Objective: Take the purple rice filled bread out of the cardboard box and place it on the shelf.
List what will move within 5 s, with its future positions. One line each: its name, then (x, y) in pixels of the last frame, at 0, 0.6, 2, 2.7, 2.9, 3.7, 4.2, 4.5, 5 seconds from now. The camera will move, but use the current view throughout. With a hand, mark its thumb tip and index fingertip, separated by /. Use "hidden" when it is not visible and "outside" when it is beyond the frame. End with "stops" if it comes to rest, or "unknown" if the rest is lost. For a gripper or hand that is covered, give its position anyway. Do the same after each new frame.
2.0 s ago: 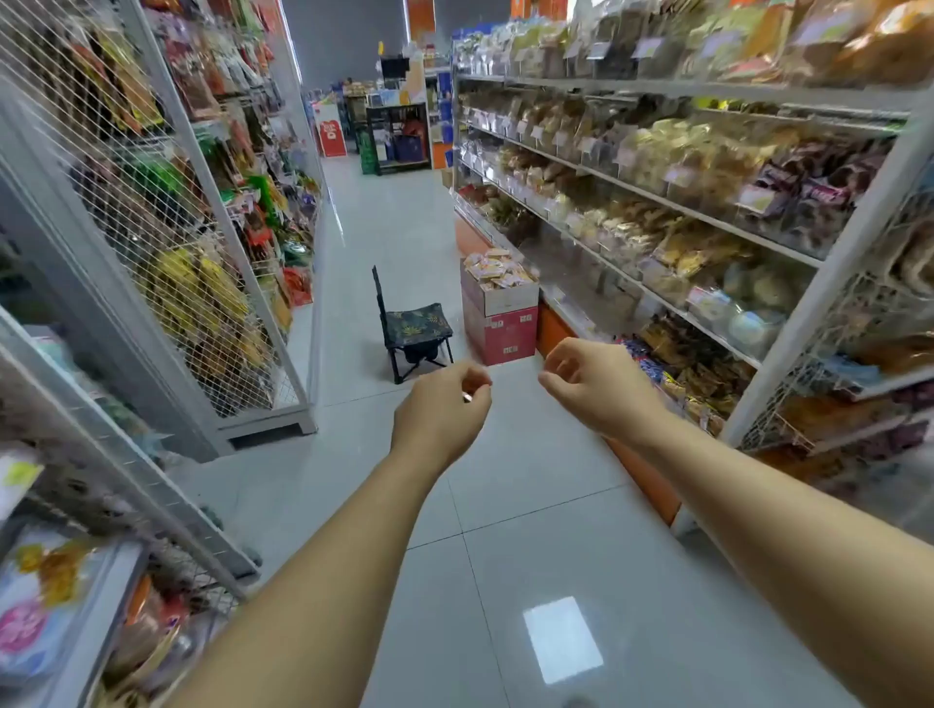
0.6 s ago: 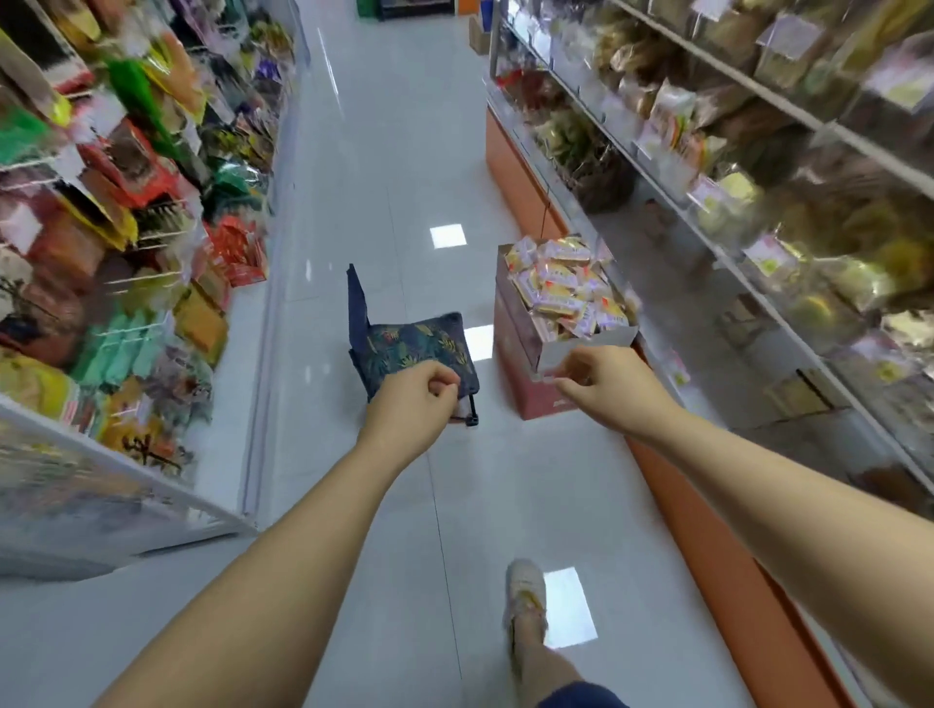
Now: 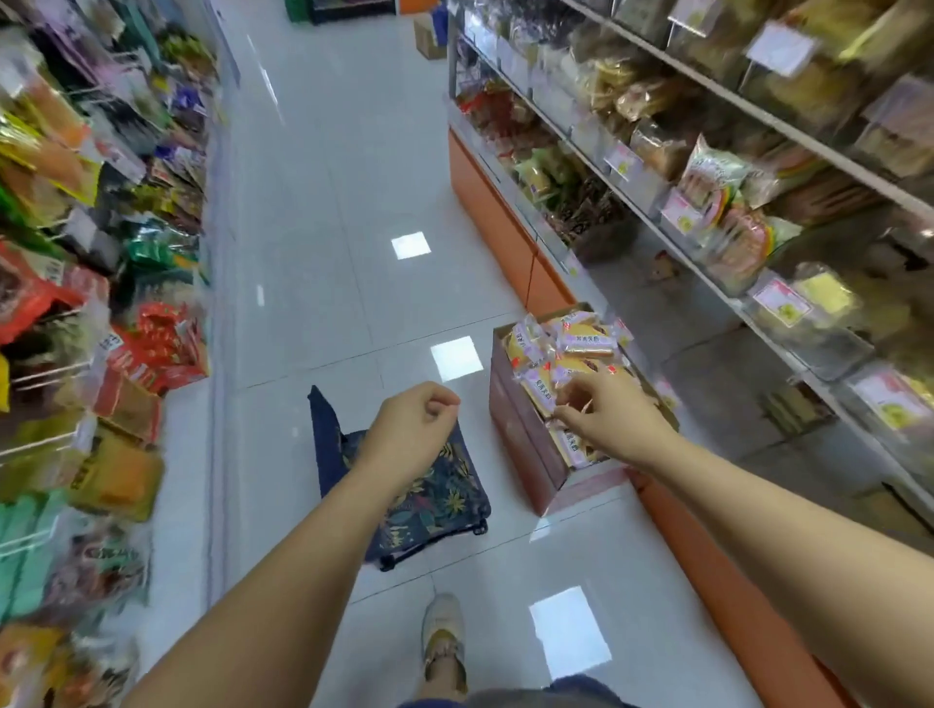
purple rice bread packet: hidden (587, 336) (587, 336) (582, 339) (579, 339) (568, 329) (568, 314) (571, 311) (571, 321)
purple rice bread packet: hidden hidden (622, 334) (619, 384) (610, 373) (618, 347) (571, 344) (572, 341) (606, 326)
left hand: (447, 402)/(461, 399) (548, 271)/(557, 276) (592, 291)/(598, 296) (608, 332)/(616, 329) (594, 332)/(604, 327) (571, 323)/(585, 317) (574, 305)/(580, 308) (566, 327)/(587, 290) (573, 313)/(586, 305)
right hand: (558, 407)/(562, 412) (618, 298)/(619, 303) (610, 327)/(626, 334) (616, 361)/(632, 369) (600, 364)/(617, 374) (628, 355)/(627, 346) (587, 369)/(579, 350) (574, 352)/(588, 338) (611, 326)/(626, 316)

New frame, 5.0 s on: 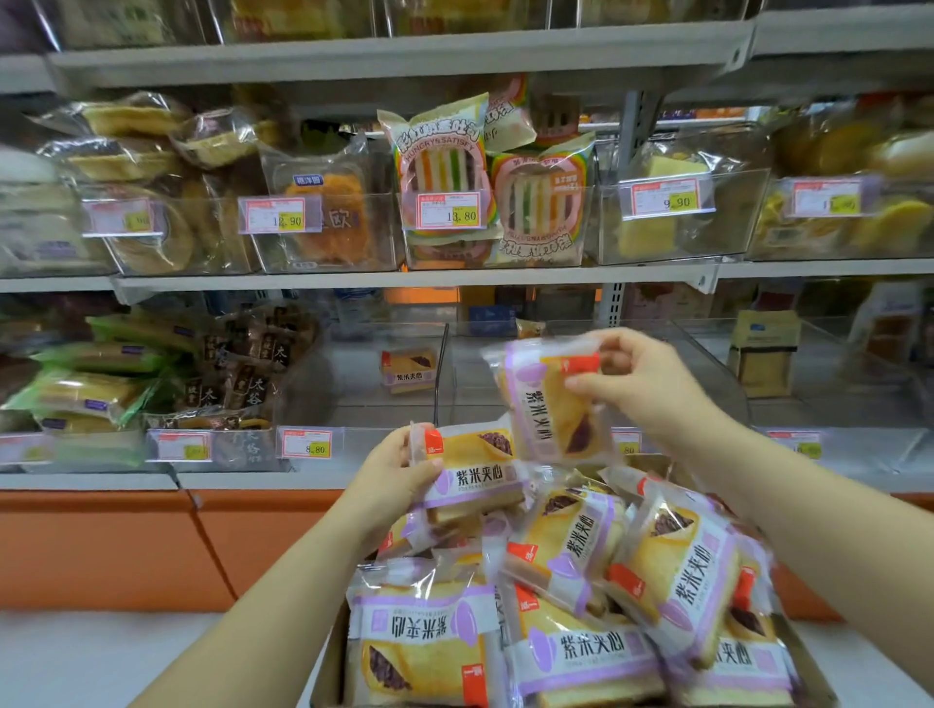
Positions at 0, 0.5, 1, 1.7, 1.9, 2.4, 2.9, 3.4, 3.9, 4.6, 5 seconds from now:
purple rice bread packet: (470, 467) (455, 452) (477, 451) (374, 348) (377, 348) (411, 375) (417, 371) (424, 377) (415, 370) stops
purple rice bread packet: (555, 397) (503, 476) (508, 483) (394, 383) (394, 379) (420, 405) (425, 396) (431, 405) (422, 394) stops
purple rice bread packet: hidden hidden hidden (438, 506) (438, 506) (438, 506) (438, 506) (438, 506) (438, 506) (449, 518) (450, 521)
purple rice bread packet: hidden hidden hidden (498, 495) (498, 495) (498, 495) (498, 495) (498, 495) (498, 495) (499, 502) (516, 515)
left hand: (441, 461)/(439, 435) (445, 468)/(449, 443) (486, 523)/(464, 440) (333, 383)/(332, 339) (348, 370)/(339, 344) (386, 397)/(376, 373) (403, 387)/(380, 363) (403, 393)/(378, 350) (390, 381)/(383, 342) (422, 493)/(426, 460) (430, 508)/(439, 439)
right hand: (565, 386)/(570, 348) (505, 482)/(493, 410) (519, 494)/(527, 387) (398, 379)/(405, 334) (392, 364)/(396, 329) (412, 371)/(415, 338) (425, 395)/(421, 364) (424, 396)/(418, 372) (414, 403)/(418, 378) (456, 482)/(470, 434) (452, 497)/(476, 439)

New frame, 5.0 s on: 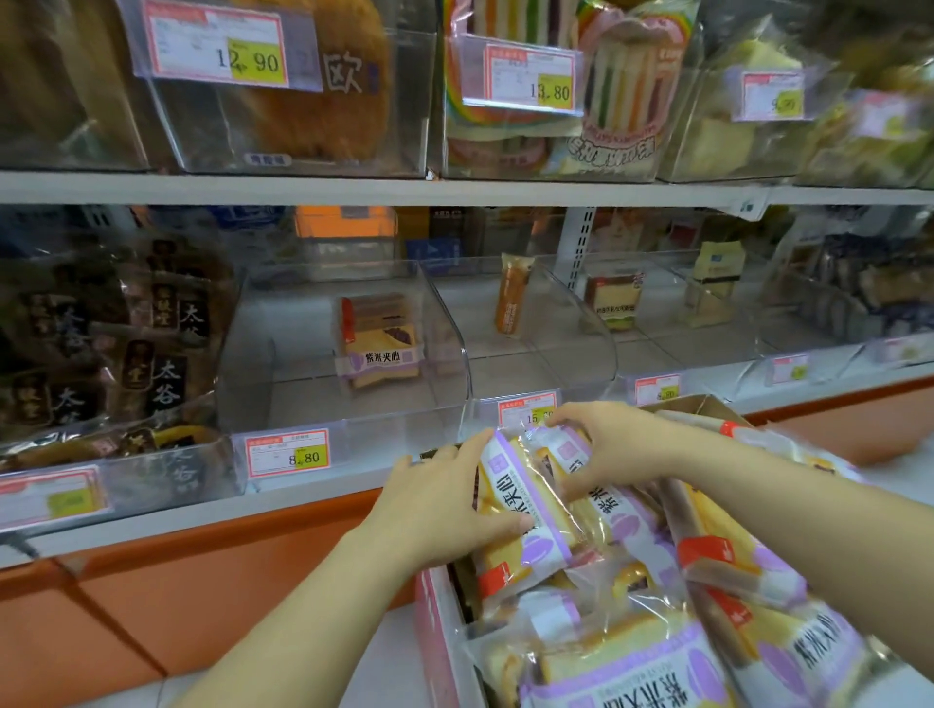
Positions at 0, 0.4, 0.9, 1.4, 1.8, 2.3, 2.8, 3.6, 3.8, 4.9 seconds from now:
purple rice bread packet: (518, 514) (488, 493) (461, 447) (469, 444) (475, 430) (411, 331) (374, 322) (386, 355) (391, 350) (387, 359)
purple rice bread packet: (591, 489) (572, 454) (533, 432) (523, 490) (529, 460) (460, 348) (393, 357) (394, 382) (403, 379) (391, 375)
purple rice bread packet: hidden hidden (581, 498) (581, 498) (581, 498) (581, 498) (581, 498) (581, 498) (581, 498) (548, 494)
left hand: (536, 514)/(502, 418) (468, 464)/(460, 403) (465, 400)/(450, 351) (491, 418)/(488, 384) (516, 426)/(496, 368) (448, 403)/(426, 248) (355, 368)/(372, 287) (366, 376)/(360, 335) (373, 379)/(366, 361) (482, 446)/(490, 429)
right hand: (551, 492)/(539, 409) (553, 418)/(553, 389) (539, 409)/(544, 377) (541, 455)/(544, 443) (539, 428)/(566, 416) (487, 339)/(505, 324) (415, 360)/(420, 317) (442, 376)/(431, 351) (442, 375)/(431, 353) (548, 479)/(546, 421)

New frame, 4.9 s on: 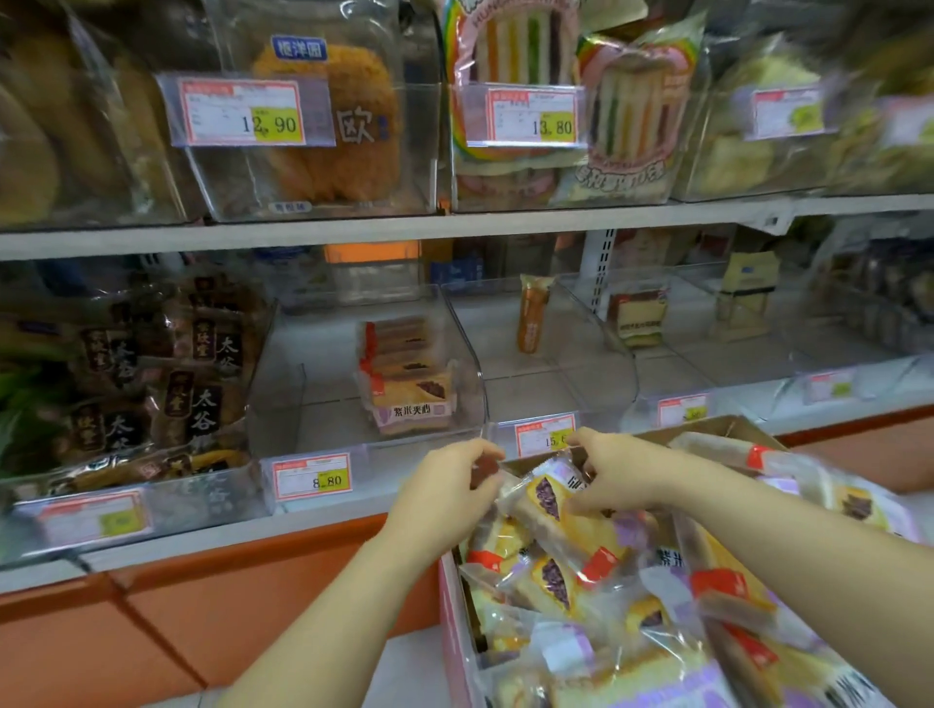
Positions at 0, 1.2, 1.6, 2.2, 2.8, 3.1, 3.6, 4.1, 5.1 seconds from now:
purple rice bread packet: (569, 518) (437, 347) (421, 421) (422, 412) (411, 412) stops
purple rice bread packet: (499, 537) (499, 537) (499, 537) (499, 537) (506, 524) (500, 527) (465, 403) (406, 408) (404, 428)
left hand: (498, 470)/(506, 453) (395, 386)/(399, 346) (360, 409)/(379, 407) (377, 396)/(386, 376) (466, 487)/(474, 463) (480, 501)/(481, 477) (489, 446)/(473, 368) (371, 409)/(377, 382) (515, 498)/(506, 500)
right hand: (565, 504)/(564, 444) (461, 358)/(489, 308) (467, 423)/(462, 375) (483, 430)/(466, 397) (492, 476)/(509, 479) (495, 472)/(504, 470) (505, 357)/(513, 365) (448, 392)/(439, 387) (546, 566)/(526, 493)

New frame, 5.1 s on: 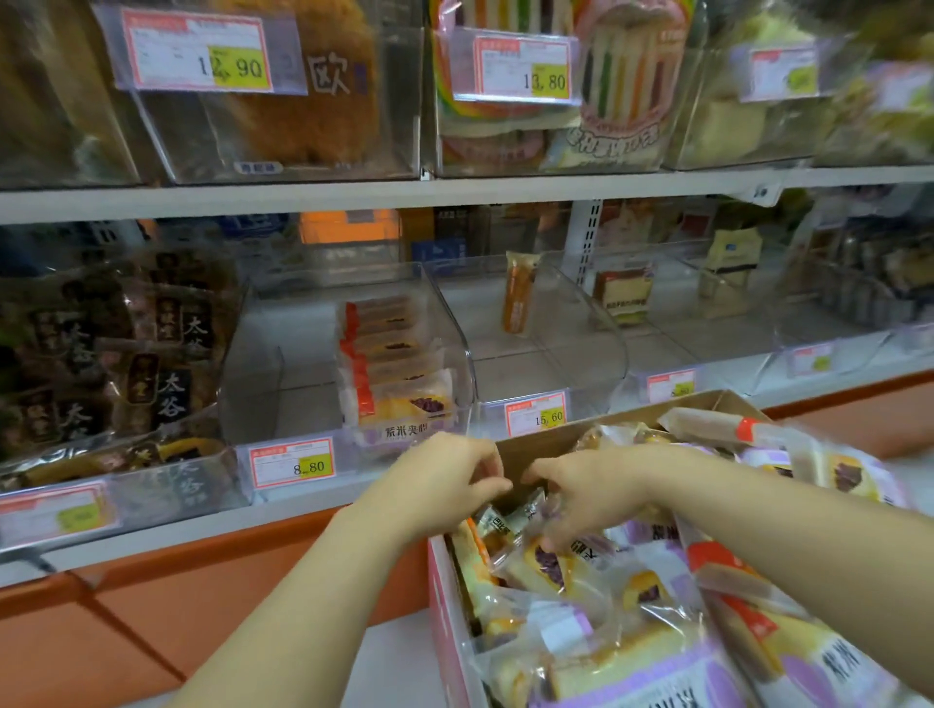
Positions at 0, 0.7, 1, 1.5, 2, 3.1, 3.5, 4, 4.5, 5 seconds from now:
purple rice bread packet: (562, 562) (514, 413) (438, 344) (392, 368) (405, 432) (412, 425) stops
purple rice bread packet: (737, 562) (737, 562) (737, 562) (737, 562) (737, 562) (737, 562) (767, 530) (770, 510) (844, 446) (817, 393)
purple rice bread packet: (846, 479) (846, 479) (846, 479) (846, 479) (846, 479) (846, 479) (852, 526) (880, 528) (869, 466) (769, 423)
left hand: (508, 478)/(498, 480) (487, 409)/(477, 361) (395, 364)/(404, 339) (354, 357)/(359, 333) (369, 402)/(373, 391) (646, 444)/(636, 427) (735, 514)/(682, 458) (723, 492)/(690, 420) (791, 518)/(792, 415) (822, 520)/(755, 323)
right hand: (540, 546)/(517, 473) (518, 381)/(533, 361) (476, 326)/(488, 304) (437, 346)/(412, 314) (462, 408)/(439, 408) (769, 424)/(763, 419) (870, 552)/(818, 457) (901, 543)/(886, 502) (903, 453)/(863, 430) (755, 403)/(759, 390)

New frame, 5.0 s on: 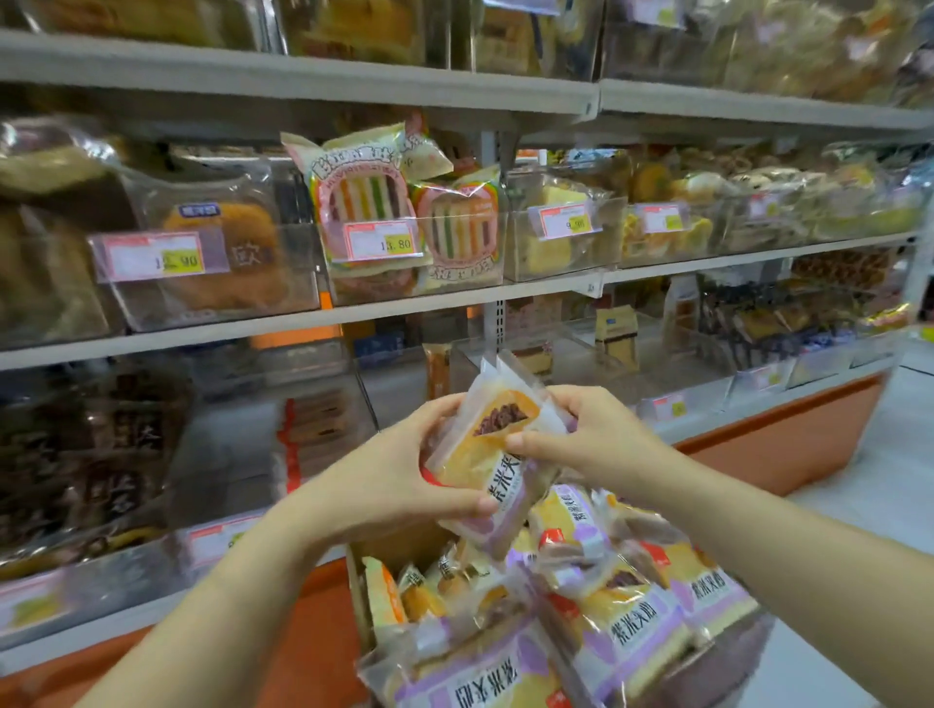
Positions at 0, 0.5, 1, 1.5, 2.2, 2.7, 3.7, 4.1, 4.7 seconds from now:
purple rice bread packet: (470, 431) (269, 429) (182, 424) (218, 376) (239, 386) (229, 410) (220, 423) stops
purple rice bread packet: (499, 453) (288, 461) (186, 451) (223, 389) (241, 403) (233, 428) (230, 439) (226, 437) (215, 442)
left hand: (508, 505)/(489, 393) (287, 489)/(289, 394) (164, 498)/(180, 409) (209, 388)/(199, 363) (208, 402)/(224, 362) (186, 424)/(195, 420) (181, 426)/(191, 426) (180, 427)/(189, 428) (303, 471)/(312, 460)
right hand: (501, 442)/(509, 433) (322, 475)/(281, 358) (190, 472)/(193, 405) (224, 409)/(235, 380) (259, 415)/(260, 393) (231, 431)/(214, 402) (223, 451)/(212, 433) (223, 431)/(211, 421) (345, 483)/(326, 476)

